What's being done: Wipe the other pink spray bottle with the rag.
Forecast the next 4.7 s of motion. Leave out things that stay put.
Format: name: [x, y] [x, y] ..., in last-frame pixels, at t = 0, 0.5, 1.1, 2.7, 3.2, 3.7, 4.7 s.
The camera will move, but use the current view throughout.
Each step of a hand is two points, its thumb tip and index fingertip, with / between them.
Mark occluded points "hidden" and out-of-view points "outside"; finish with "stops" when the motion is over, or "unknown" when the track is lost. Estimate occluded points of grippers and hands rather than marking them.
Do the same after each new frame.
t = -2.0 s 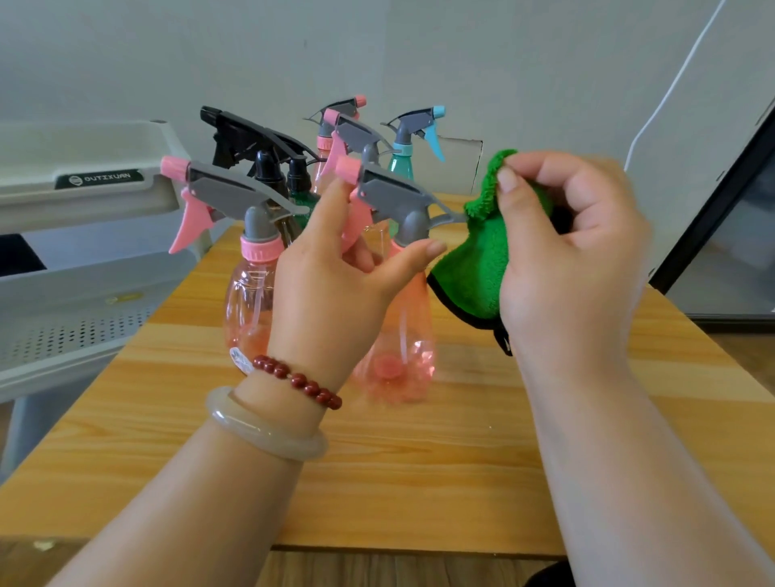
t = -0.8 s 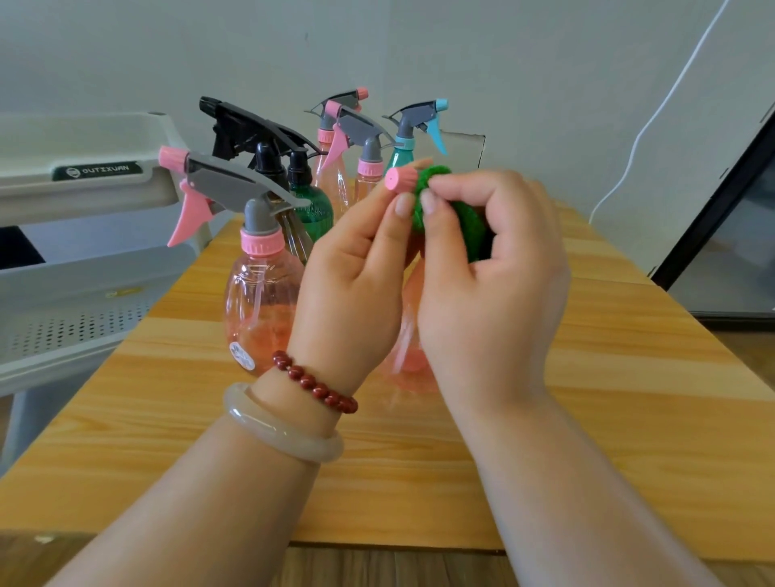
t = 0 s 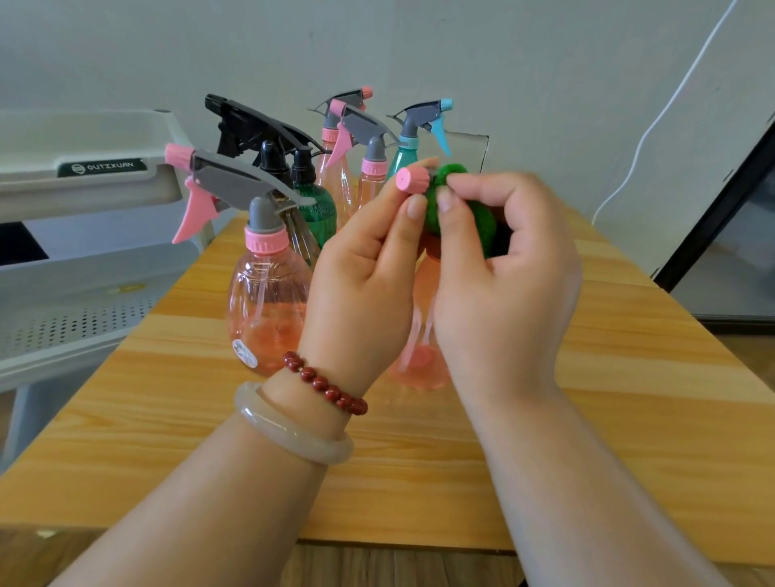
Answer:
pink faceted spray bottle with grey trigger head: [425, 290] [441, 291] [428, 295] hidden hidden [395, 289] [420, 296]
green rag with black trim: [470, 218] [485, 242] [473, 269] [455, 245] [423, 255] [440, 267] [467, 249]
left hand: [412, 203]/[430, 166] [417, 203]/[425, 167] [438, 173]/[431, 220] unknown
right hand: [456, 194]/[450, 187] [491, 197]/[489, 196] [493, 208]/[492, 205] [459, 195]/[457, 185] [415, 222]/[413, 214] [443, 220]/[435, 216] [453, 230]/[451, 227]

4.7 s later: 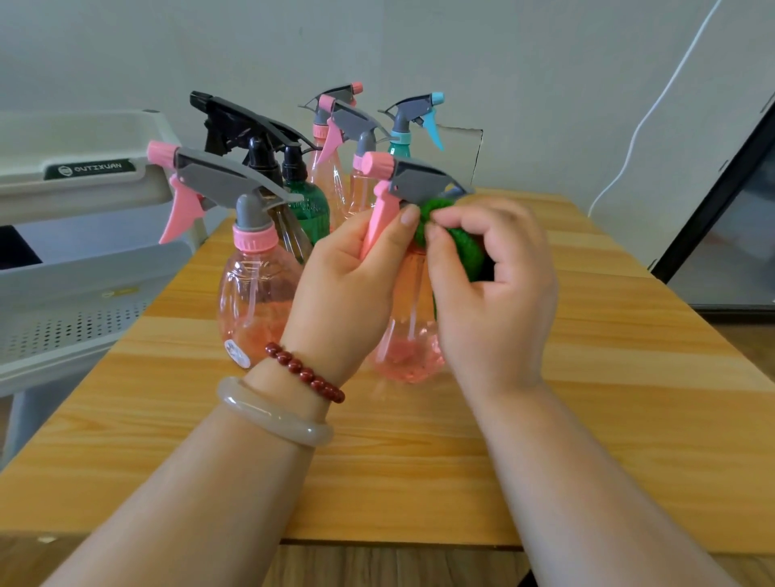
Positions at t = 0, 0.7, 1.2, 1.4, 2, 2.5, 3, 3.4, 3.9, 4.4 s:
pink faceted spray bottle with grey trigger head: [412, 290] [399, 278] [409, 277] [416, 281] [414, 277] [414, 273] [401, 269] [416, 276] [410, 276] [408, 278]
green rag with black trim: [458, 242] [434, 290] [444, 313] [453, 288] [444, 284] [464, 281] [441, 256] [473, 243] [438, 278] [445, 265]
left hand: [409, 214]/[434, 228] [416, 232]/[386, 211] [434, 256]/[425, 234] [435, 259]/[434, 220] [418, 253]/[421, 220] [415, 249]/[417, 216] [400, 240]/[404, 208] [411, 247]/[416, 218] [406, 248]/[409, 203] [417, 237]/[406, 203]
right hand: [444, 224]/[441, 220] [427, 240]/[425, 237] [428, 246]/[425, 246] [448, 219]/[445, 213] [444, 221]/[422, 224] [473, 258]/[448, 227] [426, 244]/[433, 209] [455, 216]/[467, 191] [435, 242]/[430, 208] [441, 229]/[444, 210]

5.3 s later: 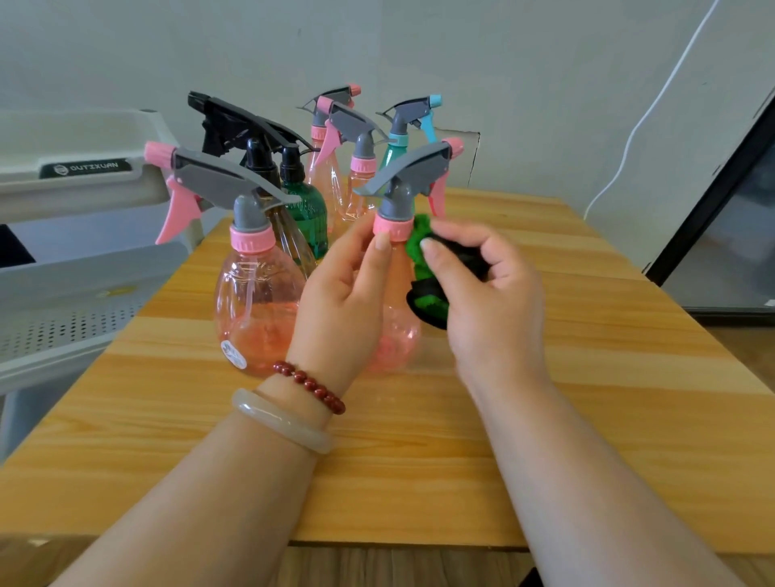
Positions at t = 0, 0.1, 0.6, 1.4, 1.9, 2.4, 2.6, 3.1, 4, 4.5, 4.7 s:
pink faceted spray bottle with grey trigger head: [392, 272] [397, 274] [400, 275] [393, 269] [395, 265] [401, 268] [403, 266] [439, 284] [410, 266] [431, 275] [398, 256]
green rag with black trim: [436, 271] [456, 241] [458, 235] [437, 295] [434, 272] [433, 268] [439, 292] [461, 290] [450, 264] [469, 267] [445, 269]
left hand: [383, 233]/[397, 208] [389, 236]/[402, 209] [394, 239]/[399, 212] [382, 243]/[381, 197] [392, 240]/[389, 218] [396, 235]/[417, 218] [396, 220]/[403, 210] [451, 279]/[438, 237] [414, 259]/[406, 224] [451, 293]/[429, 230] [419, 256]/[388, 216]
right hand: [421, 241]/[429, 223] [449, 210]/[461, 187] [445, 211]/[450, 187] [422, 265]/[422, 251] [423, 245]/[427, 226] [425, 240]/[414, 220] [429, 247]/[416, 240] [472, 240]/[447, 244] [442, 252]/[444, 222] [460, 249]/[462, 222] [435, 266]/[433, 245]

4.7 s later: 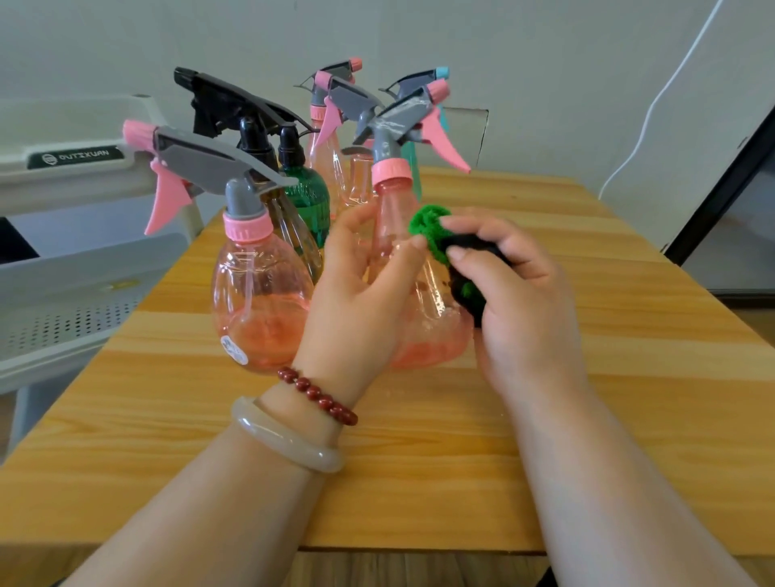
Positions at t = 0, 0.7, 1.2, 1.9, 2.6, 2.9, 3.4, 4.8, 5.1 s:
pink faceted spray bottle with grey trigger head: [406, 242] [432, 253] [425, 242] [451, 263] [433, 252] [464, 261] [460, 256] [441, 254] [459, 261]
green rag with black trim: [458, 255] [465, 240] [470, 250] [486, 247] [472, 248] [507, 231] [502, 239] [486, 246] [500, 240]
left hand: [429, 241]/[394, 199] [485, 264]/[429, 197] [448, 266]/[412, 188] [462, 288]/[443, 205] [476, 268]/[428, 211] [469, 292]/[455, 230] [476, 289]/[453, 226] [451, 268]/[453, 217] [460, 285]/[465, 230]
right hand: [447, 252]/[445, 228] [458, 234]/[458, 207] [457, 241]/[459, 220] [473, 230]/[477, 206] [457, 237]/[459, 205] [493, 217]/[506, 188] [484, 225]/[492, 202] [465, 233]/[471, 210] [488, 220]/[490, 196]

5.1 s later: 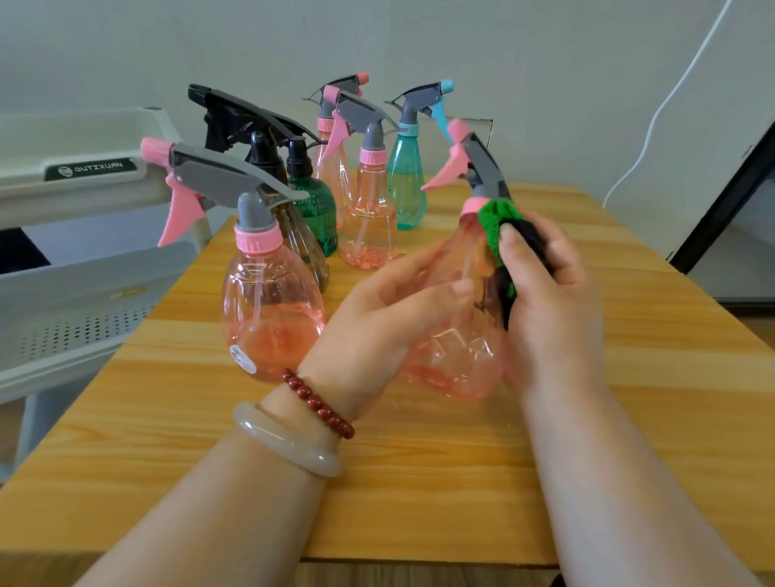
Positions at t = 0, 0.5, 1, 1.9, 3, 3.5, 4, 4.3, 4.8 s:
pink faceted spray bottle with grey trigger head: [466, 272] [448, 252] [478, 270] [459, 266] [418, 244] [461, 260] [448, 257] [462, 272] [444, 245]
green rag with black trim: [506, 252] [485, 241] [509, 235] [499, 236] [458, 247] [496, 226] [480, 236] [505, 239] [482, 242]
left hand: [467, 296]/[471, 242] [452, 249]/[438, 227] [468, 287]/[464, 236] [438, 273]/[443, 230] [423, 240]/[401, 196] [444, 267]/[438, 221] [436, 264]/[428, 218] [446, 275]/[445, 227] [432, 240]/[423, 209]
right hand: [494, 232]/[496, 208] [473, 236]/[476, 202] [494, 224]/[504, 191] [487, 232]/[495, 195] [449, 247]/[445, 198] [489, 233]/[494, 183] [474, 242]/[472, 205] [491, 228]/[493, 192] [481, 234]/[476, 194]

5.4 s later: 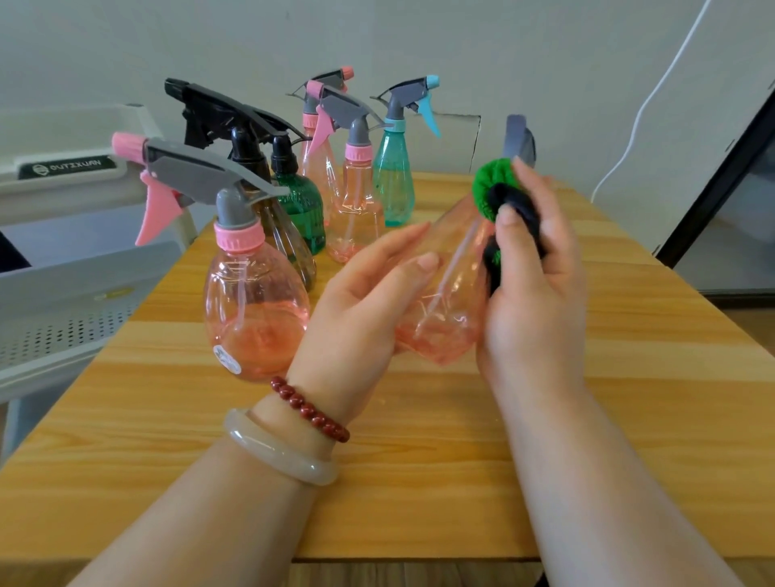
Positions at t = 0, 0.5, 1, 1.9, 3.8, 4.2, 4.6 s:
pink faceted spray bottle with grey trigger head: [460, 257] [465, 266] [452, 266] [424, 242] [399, 225] [406, 221] [386, 220]
green rag with black trim: [501, 213] [505, 220] [487, 228] [472, 239] [436, 241] [461, 251] [435, 236]
left hand: [440, 268]/[437, 228] [451, 274]/[445, 230] [437, 267]/[431, 231] [422, 249]/[401, 205] [383, 226]/[384, 190] [391, 218]/[376, 191] [392, 238]/[376, 179]
right hand: [497, 212]/[503, 166] [503, 222]/[507, 182] [480, 230]/[483, 186] [474, 235]/[471, 199] [442, 248]/[438, 204] [475, 239]/[471, 204] [436, 245]/[432, 198]

